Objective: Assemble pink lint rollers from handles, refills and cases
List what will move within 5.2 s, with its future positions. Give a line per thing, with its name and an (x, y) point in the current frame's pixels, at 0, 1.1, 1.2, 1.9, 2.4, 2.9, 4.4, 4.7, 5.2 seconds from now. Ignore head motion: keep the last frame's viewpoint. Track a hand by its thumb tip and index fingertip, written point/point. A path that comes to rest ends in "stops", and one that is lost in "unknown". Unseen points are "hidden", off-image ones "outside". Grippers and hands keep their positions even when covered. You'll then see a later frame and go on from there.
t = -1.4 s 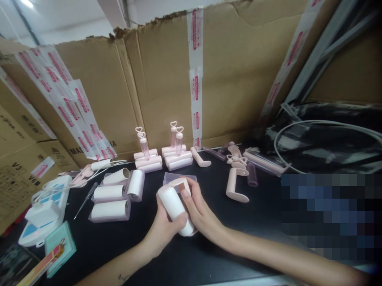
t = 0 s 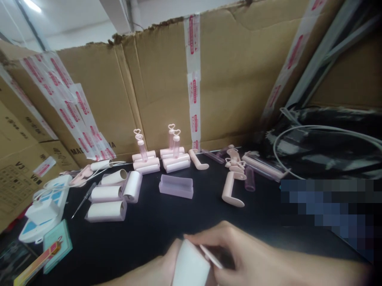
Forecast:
white lint refill roll: (190, 266) (176, 201) (174, 206) (176, 220) stops
pink roller frame: (210, 257) (171, 191) (169, 197) (179, 210) stops
translucent purple case: (176, 187) (180, 210) (179, 213) (180, 217) (180, 218) (180, 218) (176, 228) stops
translucent pink handle tube: (213, 156) (213, 156) (213, 156) (213, 158) (179, 186) (173, 193) (174, 196) (171, 199) (170, 201)
pink heart-loop cap: hidden hidden hidden hidden hidden hidden (221, 156) (196, 162) (174, 178)
left hand: outside/(198, 248) (173, 212)/(157, 182) (171, 216)/(157, 185) (170, 219)/(163, 191) (171, 220)/(164, 193) (172, 221)/(164, 197) (190, 185)/(188, 194) (164, 168)/(186, 196) (159, 170)/(189, 193)
right hand: (213, 271)/(190, 264) (171, 189)/(163, 182) (168, 200)/(160, 191) (206, 157)/(212, 155) (182, 191)/(176, 188) (178, 195)/(180, 196) (216, 164)/(221, 161) (189, 170)/(187, 164) (162, 182)/(167, 187)

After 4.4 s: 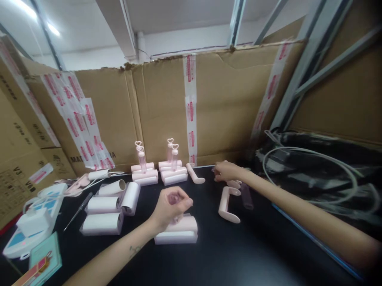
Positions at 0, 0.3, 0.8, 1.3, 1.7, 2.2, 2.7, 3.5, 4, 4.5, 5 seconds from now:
white lint refill roll: (176, 235) (176, 235) (176, 235) (176, 235) (176, 235) (176, 235) (176, 235) (168, 209) (157, 192) (145, 188) (145, 189)
pink roller frame: (180, 225) (180, 225) (180, 225) (180, 225) (180, 225) (180, 225) (180, 225) (168, 201) (157, 185) (145, 181) (145, 182)
translucent purple case: (176, 241) (176, 241) (176, 241) (176, 241) (176, 241) (176, 241) (176, 241) (168, 215) (157, 196) (145, 192) (146, 193)
translucent pink handle tube: (174, 207) (171, 210) (169, 211) (173, 211) (172, 215) (174, 213) (175, 215) (171, 187) (159, 171) (142, 169) (142, 171)
pink heart-loop cap: (216, 171) (194, 175) (176, 189) (176, 191) (174, 189) (178, 190) (175, 190) (172, 171) (159, 159) (141, 156) (140, 158)
white lint refill roll: (131, 196) (131, 196) (131, 196) (131, 196) (131, 196) (131, 196) (131, 196) (134, 187) (151, 219) (161, 238) (197, 205)
translucent purple case: (134, 204) (134, 204) (134, 204) (134, 204) (134, 204) (134, 204) (134, 204) (145, 218) (153, 229) (163, 249) (180, 182)
white refill in purple case: (101, 223) (101, 223) (101, 223) (101, 223) (101, 223) (101, 223) (101, 223) (101, 223) (97, 230) (100, 229) (100, 229)
left hand: (189, 196)/(186, 205) (165, 179)/(184, 208) (161, 181)/(187, 205) (159, 194)/(185, 202) (166, 192)/(185, 198) (172, 182)/(182, 199) (168, 183)/(184, 198) (139, 199)/(141, 187) (139, 235)/(145, 207) (149, 253)/(146, 216) (183, 202)/(198, 201)
right hand: (212, 179)/(217, 176) (187, 182)/(185, 177) (164, 192)/(167, 198) (163, 191)/(169, 202) (163, 191)/(152, 195) (162, 195)/(151, 202) (164, 202)/(152, 212) (175, 212)/(175, 201) (161, 191)/(163, 182) (159, 189)/(160, 180) (192, 182)/(183, 190)

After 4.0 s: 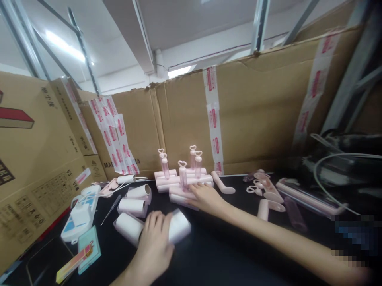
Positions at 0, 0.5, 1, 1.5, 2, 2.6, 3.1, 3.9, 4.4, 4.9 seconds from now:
white lint refill roll: (182, 200) (170, 195) stops
pink roller frame: (181, 193) (170, 187) stops
translucent purple case: (182, 204) (170, 199) stops
translucent pink handle tube: (183, 179) (167, 176) stops
pink heart-loop cap: (182, 166) (165, 163) stops
white lint refill roll: (177, 226) (190, 247) (231, 216) (243, 206) (231, 219) (221, 227) (224, 244) (218, 250) (219, 251) (217, 202)
translucent purple case: (181, 236) (192, 259) (208, 190) (196, 232) (204, 233) (183, 218) stops
left hand: (167, 240)/(172, 212) (178, 260)/(172, 222) (212, 211)/(229, 211) (188, 240)/(181, 214) (203, 243)/(199, 214) (215, 261)/(213, 226) (214, 261)/(211, 227) (210, 251)/(199, 220) (194, 232)/(192, 205) (184, 231)/(183, 208)
right hand: (187, 199)/(188, 190) (185, 196)/(185, 187) (220, 191)/(211, 199) (222, 201)/(218, 190) (212, 212)/(213, 206) (213, 234)/(210, 218) (227, 207)/(215, 201) (221, 245)/(201, 225) (219, 243)/(202, 227) (214, 202)/(206, 185)

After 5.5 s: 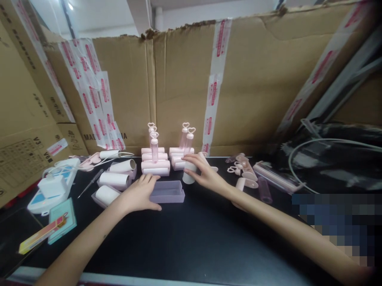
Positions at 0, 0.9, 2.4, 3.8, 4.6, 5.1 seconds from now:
white lint refill roll: (190, 172) (218, 184) (237, 202) (189, 210) (192, 231) (196, 238)
translucent purple case: (167, 191) (179, 193) stops
round pink end plug: (189, 182) (205, 193) hidden hidden hidden hidden
pink roller frame: (241, 186) hidden (232, 182) (209, 215) (211, 231) (216, 240)
left hand: (160, 206)/(161, 179) (196, 177)/(186, 154) (251, 220)/(233, 191) (206, 205)/(202, 195) (220, 242)/(211, 211) (217, 258)/(203, 229)
right hand: (186, 169)/(182, 159) (227, 172)/(216, 163) (257, 183)/(232, 177) (204, 199)/(201, 193) (214, 218)/(199, 197) (224, 237)/(205, 230)

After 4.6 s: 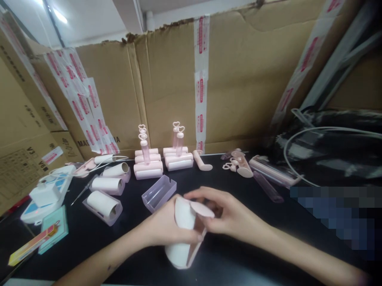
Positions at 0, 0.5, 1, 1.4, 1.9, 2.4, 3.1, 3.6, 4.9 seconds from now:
white lint refill roll: (181, 232) (186, 238) (180, 233) (193, 229) (182, 235) (195, 215) (189, 233) stops
translucent purple case: (159, 193) (159, 193) (159, 193) (159, 193) (159, 193) (200, 227) (199, 234) (196, 233) (187, 242)
pink roller frame: (199, 230) (205, 239) (195, 231) (205, 220) (195, 231) (192, 205) (192, 217) stops
translucent pink handle tube: hidden hidden hidden hidden hidden (229, 155) (230, 155) (222, 145) (191, 206)
left hand: (204, 241)/(198, 210) (202, 258)/(190, 229) (196, 245)/(188, 220) (199, 239)/(197, 212) (173, 237)/(157, 176) (188, 235)/(178, 196) (182, 232)/(178, 196) (183, 233)/(178, 197) (179, 235)/(175, 204)
right hand: (199, 217)/(185, 197) (208, 236)/(191, 230) (201, 224)/(182, 217) (213, 230)/(201, 188) (194, 219)/(183, 208) (201, 205)/(187, 195) (229, 154)/(227, 155) (215, 140)/(207, 134) (171, 205)/(168, 186)

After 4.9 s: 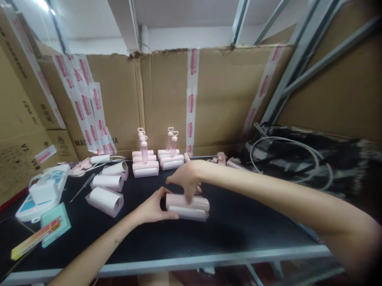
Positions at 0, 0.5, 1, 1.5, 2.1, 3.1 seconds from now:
translucent pink handle tube: (189, 193) (182, 183) (185, 181) (183, 184) (182, 186) (181, 190)
pink heart-loop cap: hidden (216, 167) (197, 152) (187, 163) (188, 164) (184, 168)
left hand: (178, 217)/(173, 195) (178, 196)/(170, 174) (177, 157)/(200, 173) (176, 160)/(189, 184) (181, 161)/(182, 184) (178, 161)/(180, 188)
right hand: (173, 192)/(168, 180) (216, 168)/(212, 165) (200, 151)/(192, 147) (185, 168)/(188, 163) (180, 168)/(177, 178) (173, 176)/(153, 174)

